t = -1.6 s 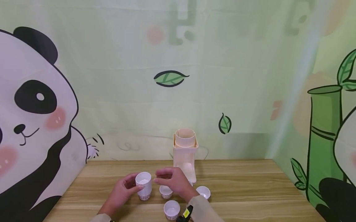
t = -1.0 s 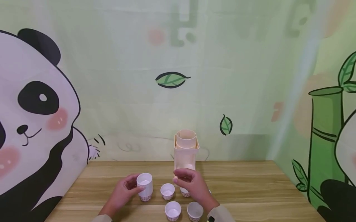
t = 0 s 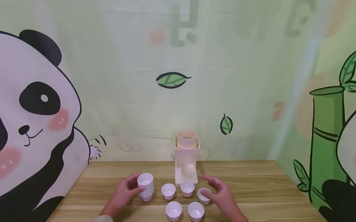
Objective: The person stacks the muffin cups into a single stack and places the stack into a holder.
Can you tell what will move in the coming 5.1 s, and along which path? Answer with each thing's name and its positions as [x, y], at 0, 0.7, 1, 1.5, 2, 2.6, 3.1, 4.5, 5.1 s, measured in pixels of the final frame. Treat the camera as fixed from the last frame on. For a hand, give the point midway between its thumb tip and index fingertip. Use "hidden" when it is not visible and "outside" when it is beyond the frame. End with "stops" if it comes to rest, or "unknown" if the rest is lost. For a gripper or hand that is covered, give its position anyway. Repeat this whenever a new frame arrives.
white paper muffin cup: [204, 196] [204, 196] [204, 196] [204, 196] [204, 196] [205, 193] [201, 189] [181, 184] [172, 181]
right hand: [198, 178] [201, 183] [201, 185] [200, 186] [200, 188] [200, 185] [197, 180] [179, 176] [171, 172]

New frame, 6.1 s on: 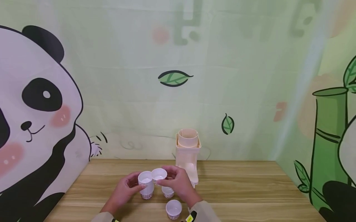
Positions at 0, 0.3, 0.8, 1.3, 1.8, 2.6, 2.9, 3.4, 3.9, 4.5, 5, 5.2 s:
white paper muffin cup: [159, 176] [157, 174] [150, 172] [147, 173] [146, 175] stops
right hand: [159, 169] [157, 167] [150, 166] [147, 166] [147, 168] [147, 170] [146, 170] [147, 171] [146, 171] [146, 170] [147, 171] [149, 171]

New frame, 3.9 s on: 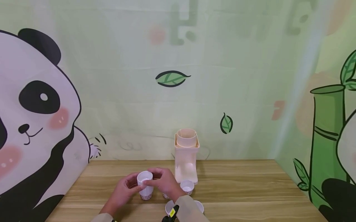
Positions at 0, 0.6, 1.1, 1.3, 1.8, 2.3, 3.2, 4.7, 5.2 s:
white paper muffin cup: [200, 206] [200, 206] [200, 206] [200, 206] [200, 206] [200, 206] [200, 206] [200, 206] [193, 210]
right hand: [145, 171] [145, 171] [146, 171] [148, 172] [157, 170] [170, 171] [184, 182] [191, 198] [190, 200]

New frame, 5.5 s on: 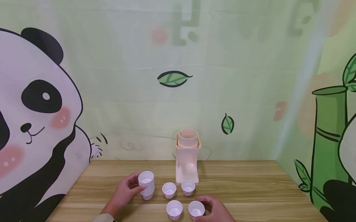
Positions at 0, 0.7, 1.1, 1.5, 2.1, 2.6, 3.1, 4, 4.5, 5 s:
white paper muffin cup: [196, 210] [196, 209] [196, 206] [194, 200] [186, 193] [179, 187] [170, 181] [158, 173] [150, 172] [148, 172]
right hand: [191, 200] [191, 199] [191, 197] [189, 191] [182, 184] [176, 179] [169, 173] [158, 167] [150, 166] [147, 166]

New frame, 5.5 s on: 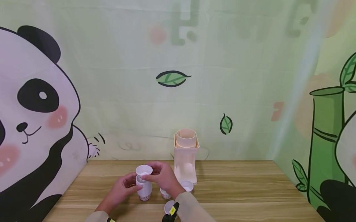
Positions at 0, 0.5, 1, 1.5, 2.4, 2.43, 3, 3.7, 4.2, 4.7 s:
right hand: [144, 166] [144, 169] [145, 171] [145, 171] [144, 172] [144, 172] [145, 172] [160, 162] [175, 165] [182, 173]

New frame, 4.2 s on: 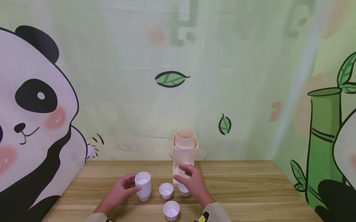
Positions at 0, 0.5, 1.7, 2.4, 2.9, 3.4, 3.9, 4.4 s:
right hand: [174, 166] [181, 174] [182, 180] [182, 180] [182, 181] [182, 181] [182, 179] [180, 177]

